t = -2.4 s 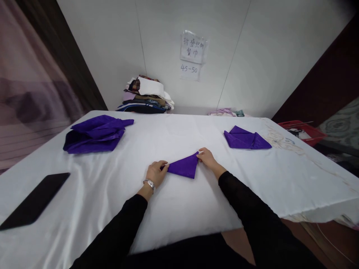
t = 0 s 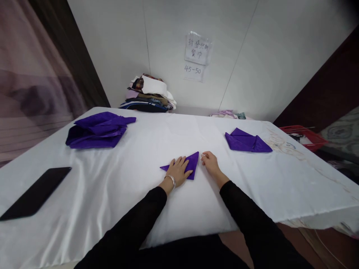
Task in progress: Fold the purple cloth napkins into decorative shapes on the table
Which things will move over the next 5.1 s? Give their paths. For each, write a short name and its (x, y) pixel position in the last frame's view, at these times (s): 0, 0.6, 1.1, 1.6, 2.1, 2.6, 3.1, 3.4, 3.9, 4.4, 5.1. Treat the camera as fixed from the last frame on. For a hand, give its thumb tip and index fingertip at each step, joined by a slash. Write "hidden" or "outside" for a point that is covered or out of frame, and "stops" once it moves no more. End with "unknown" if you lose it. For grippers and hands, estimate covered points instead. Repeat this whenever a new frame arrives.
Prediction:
left hand: (192, 170)/(189, 160) (190, 171)/(191, 159) (191, 171)/(190, 160) (184, 170)/(176, 159) (171, 165)/(162, 158) (185, 167)/(177, 157) (179, 159)/(174, 149) (190, 162)/(182, 153) (191, 163)/(183, 153) (190, 164)/(183, 153) (162, 164)/(159, 156)
right hand: (203, 154)/(202, 154) (177, 165)/(175, 154) (183, 156)/(184, 148) (184, 156)/(185, 149) (184, 156)/(185, 149) (182, 155)/(184, 147) (183, 154)/(184, 147) (184, 153)/(184, 147) (193, 143)/(196, 139) (182, 155)/(182, 149) (184, 155)/(185, 148)

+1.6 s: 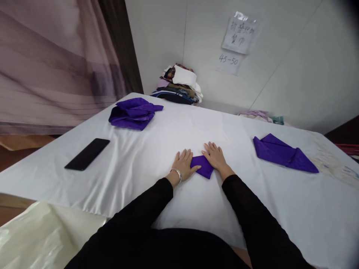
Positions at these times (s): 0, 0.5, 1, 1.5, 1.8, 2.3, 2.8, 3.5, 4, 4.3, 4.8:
left hand: (200, 166)/(194, 153) (189, 158)/(180, 148) (202, 162)/(195, 151) (198, 153)/(194, 143) (208, 160)/(201, 148) (209, 161)/(202, 149) (207, 161)/(202, 149) (180, 154)/(178, 146) (203, 161)/(200, 151) (202, 161)/(199, 151) (199, 162)/(200, 151)
right hand: (203, 152)/(205, 144) (202, 151)/(204, 144) (201, 150)/(203, 143) (202, 149)/(204, 142) (204, 148)/(204, 142) (214, 141)/(218, 136) (202, 150)/(202, 144) (203, 151)/(205, 144) (204, 151)/(206, 144) (206, 149)/(208, 142) (196, 161)/(199, 149)

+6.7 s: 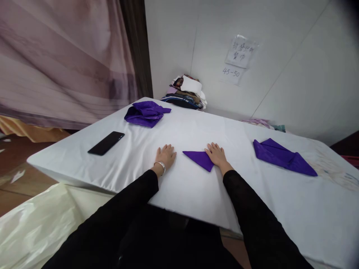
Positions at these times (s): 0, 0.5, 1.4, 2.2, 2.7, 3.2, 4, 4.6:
left hand: (176, 153)/(175, 148) (184, 150)/(186, 146) (206, 160)/(203, 150) (204, 160)/(201, 149) (207, 154)/(204, 152) (208, 155)/(206, 154) (203, 156)/(198, 157) (204, 145)/(204, 151)

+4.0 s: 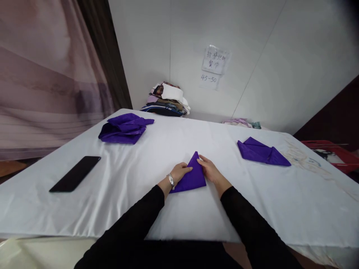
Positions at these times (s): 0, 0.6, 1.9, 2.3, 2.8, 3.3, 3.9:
left hand: (195, 168)/(189, 170) (194, 156)/(194, 162) (199, 154)/(196, 159) (199, 154)/(197, 159) (200, 154)/(197, 158) stops
right hand: (197, 160)/(197, 153) (199, 158)/(200, 151) (201, 155)/(201, 156) stops

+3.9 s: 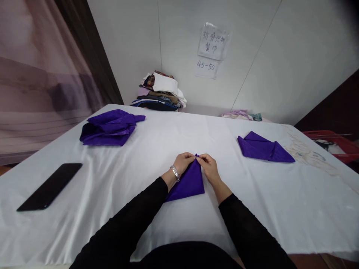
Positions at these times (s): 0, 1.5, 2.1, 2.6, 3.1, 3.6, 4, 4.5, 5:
purple triangular folded napkin: (189, 183) (189, 183) (190, 183) (190, 183) (195, 176) (191, 174) (193, 174) (192, 175) (196, 178)
left hand: (197, 158)/(195, 159) (198, 159)/(198, 159) (202, 165)/(201, 160) (201, 165)/(199, 162) (184, 180)/(181, 179) (173, 176)/(171, 174) (175, 177)/(172, 181) (178, 170)/(177, 168) (208, 161)/(202, 166)
right hand: (197, 158)/(198, 159) (199, 158)/(200, 153) (200, 158)/(200, 154) (200, 157)/(201, 158) (207, 154)/(209, 156) (207, 154)/(209, 156) (208, 154)/(210, 155) (207, 154)/(209, 152) (206, 155)/(207, 151)

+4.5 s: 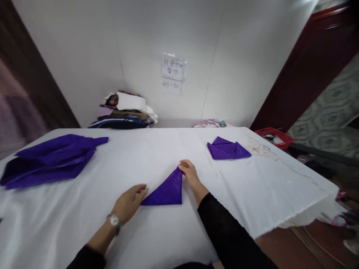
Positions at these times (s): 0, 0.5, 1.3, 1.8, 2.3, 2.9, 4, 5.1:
purple triangular folded napkin: (168, 191) (170, 194) (169, 198) (163, 192) (150, 190) (162, 183) (158, 182) (158, 182)
left hand: (150, 190)/(149, 189) (179, 172)/(175, 179) (179, 175)/(175, 182) (168, 167)/(166, 170) (151, 163)/(150, 167) (151, 168)/(149, 171) (143, 170)/(142, 166) (146, 168)/(144, 168)
right hand: (179, 166)/(180, 163) (177, 167)/(178, 163) (176, 168)/(177, 163) (169, 172)/(168, 171) (164, 182)/(164, 181) (173, 171)/(175, 164) (148, 241)/(144, 214) (149, 242)/(144, 215)

